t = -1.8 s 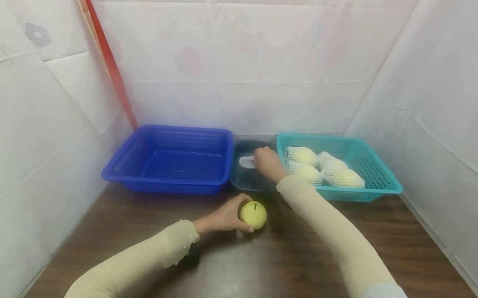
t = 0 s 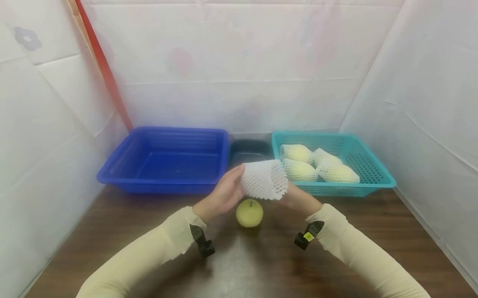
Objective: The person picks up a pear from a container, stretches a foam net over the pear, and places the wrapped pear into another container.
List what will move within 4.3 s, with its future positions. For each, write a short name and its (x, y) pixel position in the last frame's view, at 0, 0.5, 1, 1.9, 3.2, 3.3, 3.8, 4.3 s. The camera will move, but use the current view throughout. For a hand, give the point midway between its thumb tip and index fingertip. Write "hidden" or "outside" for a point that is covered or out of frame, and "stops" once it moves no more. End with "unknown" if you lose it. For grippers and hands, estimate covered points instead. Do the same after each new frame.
yellow-green pear: (249, 214) (249, 214) (249, 214) (249, 214) (250, 214) (250, 212) (252, 198) (254, 197)
white foam net sleeve: (264, 180) (256, 182) (251, 176) (250, 206) (251, 213) (250, 212) (253, 196) (254, 195)
left hand: (243, 165) (239, 168) (235, 166) (232, 197) (231, 203) (230, 203) (234, 191) (244, 192)

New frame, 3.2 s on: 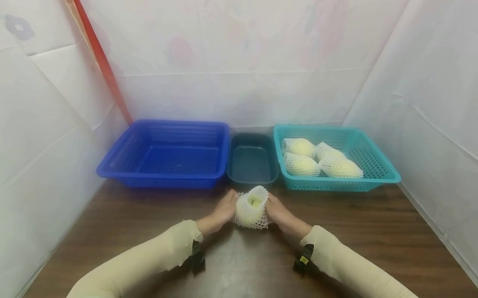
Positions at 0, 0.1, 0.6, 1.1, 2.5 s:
yellow-green pear: (251, 209) (251, 208) (253, 194) (255, 192) (255, 180)
white foam net sleeve: (252, 209) (251, 207) (254, 191) (255, 191) (255, 177)
left hand: (231, 198) (231, 198) (235, 186) (245, 187) (240, 182)
right hand: (252, 197) (252, 195) (255, 184) (258, 183) (248, 181)

